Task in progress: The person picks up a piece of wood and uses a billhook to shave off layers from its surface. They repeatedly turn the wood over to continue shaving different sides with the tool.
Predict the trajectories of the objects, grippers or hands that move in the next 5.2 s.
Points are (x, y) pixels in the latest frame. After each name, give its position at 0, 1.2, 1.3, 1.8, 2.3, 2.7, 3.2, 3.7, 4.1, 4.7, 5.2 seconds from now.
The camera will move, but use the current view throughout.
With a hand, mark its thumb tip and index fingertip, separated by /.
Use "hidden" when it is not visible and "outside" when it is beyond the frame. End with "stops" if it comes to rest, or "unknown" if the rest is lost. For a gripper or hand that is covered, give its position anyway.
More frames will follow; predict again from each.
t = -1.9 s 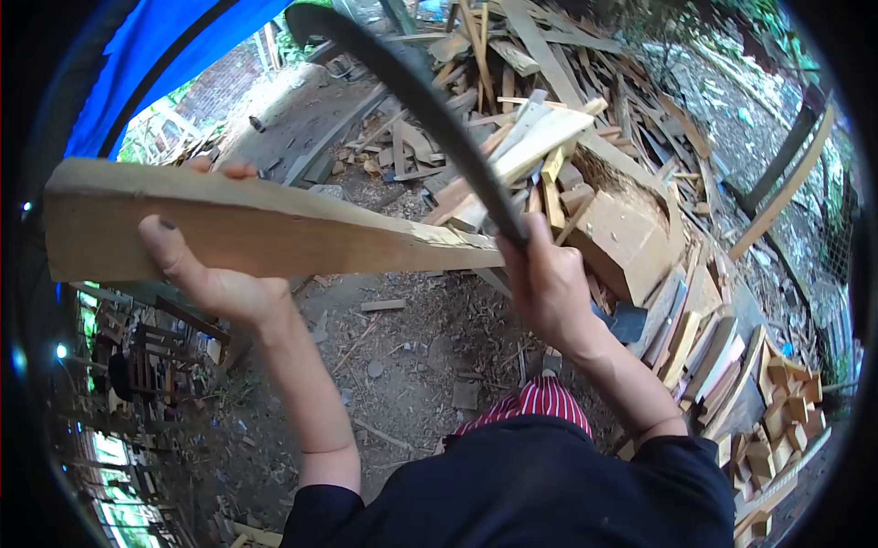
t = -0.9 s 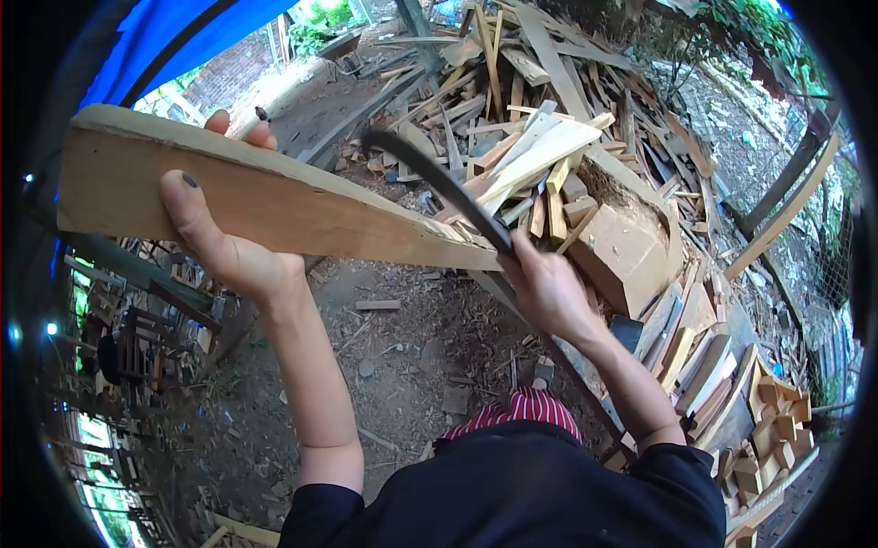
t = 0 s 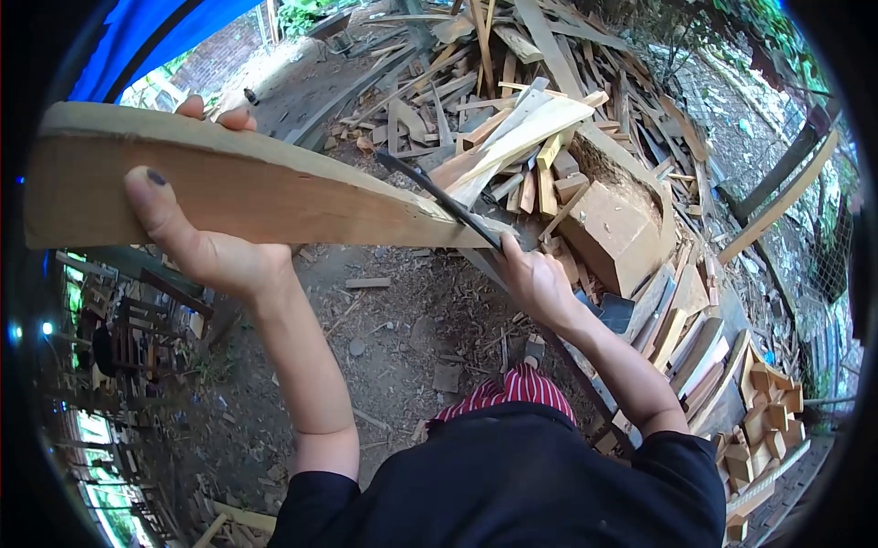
long wooden plank: (268, 192) (290, 226) (305, 216) (309, 204) (283, 204) (293, 190) (300, 183) (302, 193) (302, 200) (319, 198) (316, 207)
dark curved billhook: (453, 205) (522, 236) (521, 211) (458, 212) (450, 209) (455, 111) (447, 111) (461, 175) (470, 206) (471, 211) (478, 211)
left hand: (129, 174)/(166, 113) (121, 221)/(159, 148) (125, 212)/(165, 143) (124, 181)/(172, 119) (127, 185)/(163, 130) (133, 161)/(174, 108) (137, 145)/(176, 94) (138, 157)/(170, 107) (131, 162)/(175, 100) (130, 172)/(178, 102) (134, 196)/(180, 110)
right hand: (500, 254)/(509, 240) (540, 271)/(546, 262) (541, 259)/(550, 251) (503, 261)/(510, 249) (502, 255)/(506, 245) (491, 194)/(503, 179) (499, 205)/(511, 189) (503, 232)/(509, 220) (512, 256)/(519, 244) (516, 259)/(520, 247) (520, 255)/(524, 239)

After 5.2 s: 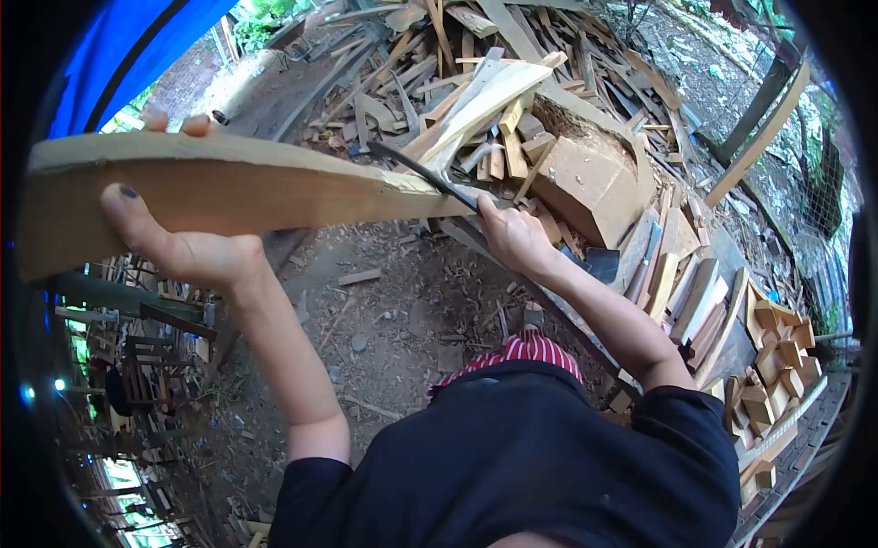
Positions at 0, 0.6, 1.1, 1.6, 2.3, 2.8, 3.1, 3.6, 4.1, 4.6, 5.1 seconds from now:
long wooden plank: (254, 185) (257, 180) (288, 112) (343, 82) (357, 95) (342, 93) (355, 97) (351, 100) (350, 107) (356, 101) (343, 113)
dark curved billhook: (435, 178) (443, 175) (430, 125) (491, 173) (473, 109) (458, 138) (453, 120) (464, 47) (451, 49) (459, 109) (478, 163)
left hand: (106, 197)/(138, 130) (118, 180)/(148, 125) (134, 64)/(182, 28) outside outside outside outside outside (173, 1)/outside outside (151, 32)/(197, 2)
right hand: (484, 214)/(485, 198) (490, 208)/(491, 196) (468, 173)/(478, 171) (524, 213)/(529, 206) (508, 161)/(514, 157) (497, 179)/(502, 169) (495, 173)/(502, 162) (499, 121)/(509, 109) (491, 131)/(503, 126) (499, 162)/(505, 156) (506, 198)/(513, 191)

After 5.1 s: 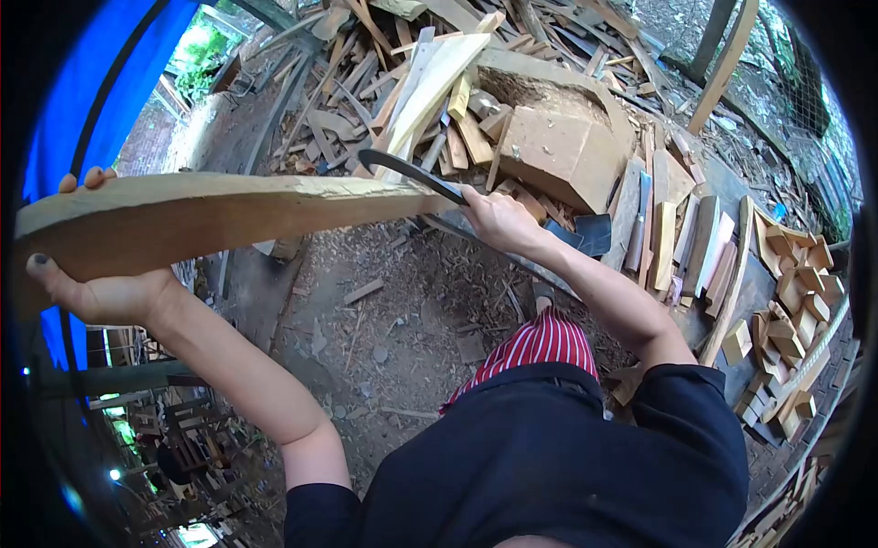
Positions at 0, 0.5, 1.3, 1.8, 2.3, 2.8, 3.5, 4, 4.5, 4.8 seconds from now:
long wooden plank: (240, 212) (243, 229) (240, 228) (237, 233) (231, 241) (226, 243) (245, 243) (268, 184) (286, 90) (296, 64)
dark curved billhook: (423, 177) (428, 190) (397, 158) (426, 191) (314, 164) (434, 183) (441, 191) (470, 133) (466, 15) (506, 110)
left hand: (39, 262)/(61, 188) (42, 306)/(63, 211) (37, 303)/(55, 212) (42, 303)/(64, 213) (68, 273)/(97, 215) (115, 246)/(113, 225) (107, 271)/(130, 227) unknown
right hand: (463, 207)/(469, 196) (475, 223)/(479, 212) (452, 202)/(460, 189) (477, 224)/(475, 211) (411, 218)/(408, 197) (467, 220)/(468, 220) (481, 227)/(484, 213) (517, 206)/(526, 192) (527, 105)/(541, 100) (550, 175)/(557, 166)

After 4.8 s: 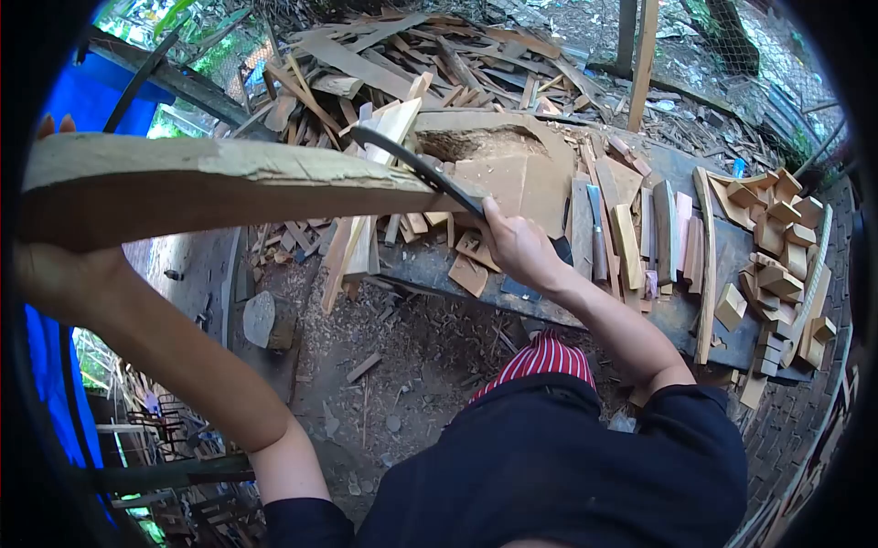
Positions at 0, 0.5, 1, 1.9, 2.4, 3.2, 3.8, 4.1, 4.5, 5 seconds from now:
long wooden plank: (247, 185) (257, 158) (239, 232) (257, 156) (273, 145) (302, 148) (313, 112) (322, 117) (314, 123) (296, 141)
dark curved billhook: (432, 174) (411, 117) (398, 90) (494, 186) (523, 196) (485, 141) (485, 133) (441, 56) (470, 72) (475, 150)
right hand: (484, 220)/(489, 210) (483, 195)/(489, 182) (468, 193)/(475, 167) (535, 228)/(531, 211) (558, 221)/(558, 216) (529, 177)/(531, 172) (535, 166)/(536, 163) (532, 136)/(535, 126) (532, 125)/(531, 126) (520, 175)/(521, 168)

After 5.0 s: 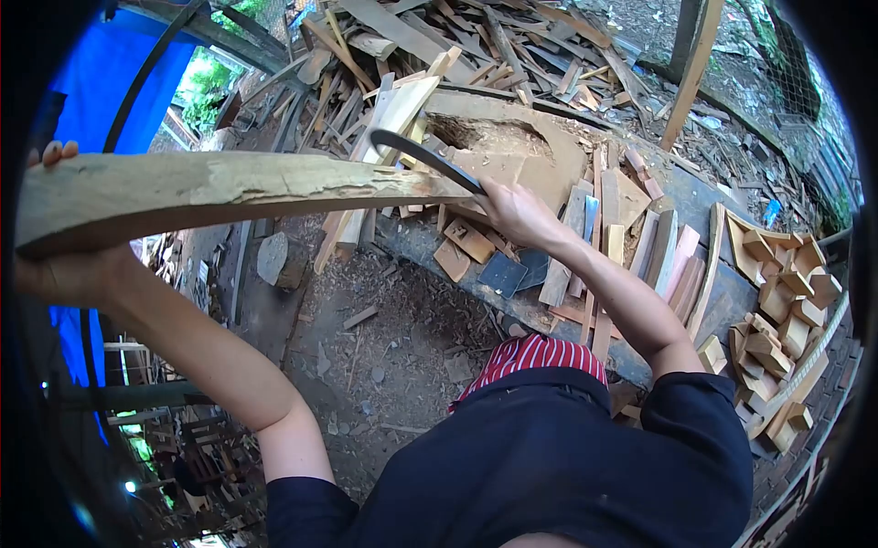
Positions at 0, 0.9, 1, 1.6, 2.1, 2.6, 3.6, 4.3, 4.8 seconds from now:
long wooden plank: (244, 188) (281, 183) (275, 200) (267, 205) (285, 159) (284, 148) (264, 159) (252, 169) (256, 183)
dark curved billhook: (439, 163) (378, 104) (479, 183) (436, 175) (451, 169) (405, 107) (379, 103) (390, 106) (409, 109)
right hand: (479, 194)/(485, 185) (460, 180)/(466, 168) (507, 214)/(510, 205) (491, 217)/(486, 201) (491, 204)/(489, 196) (459, 168)/(462, 155) (440, 161)/(451, 151) (449, 154)/(454, 144) (458, 162)/(465, 155)

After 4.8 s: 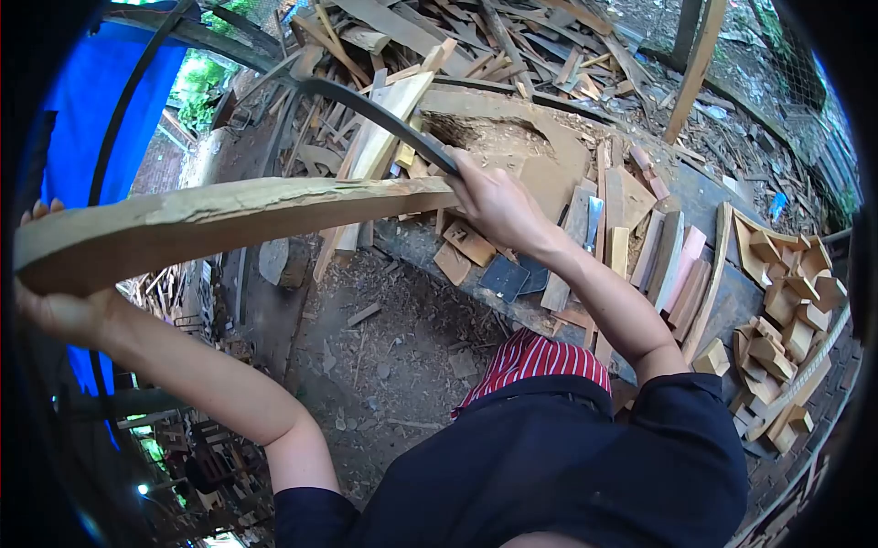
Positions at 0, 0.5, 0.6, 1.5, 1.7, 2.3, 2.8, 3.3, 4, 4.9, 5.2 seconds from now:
long wooden plank: (240, 214) (239, 229) (254, 225) (244, 216) (252, 207) (253, 196) (235, 207) (207, 238) (215, 244) (215, 210) (219, 197)
dark curved billhook: (395, 125) (396, 166) (354, 137) (447, 179) (420, 156) (415, 141) (441, 168) (454, 181) (441, 174) (410, 113) (449, 162)
right hand: (451, 181)/(459, 172) (462, 201)/(453, 188) (447, 187)/(428, 169) (487, 209)/(489, 199) (470, 197)/(471, 183) (466, 187)/(466, 175) (476, 197)/(479, 190) (489, 212)/(492, 203) (475, 199)/(478, 186) (456, 176)/(460, 163) (476, 190)/(479, 182)

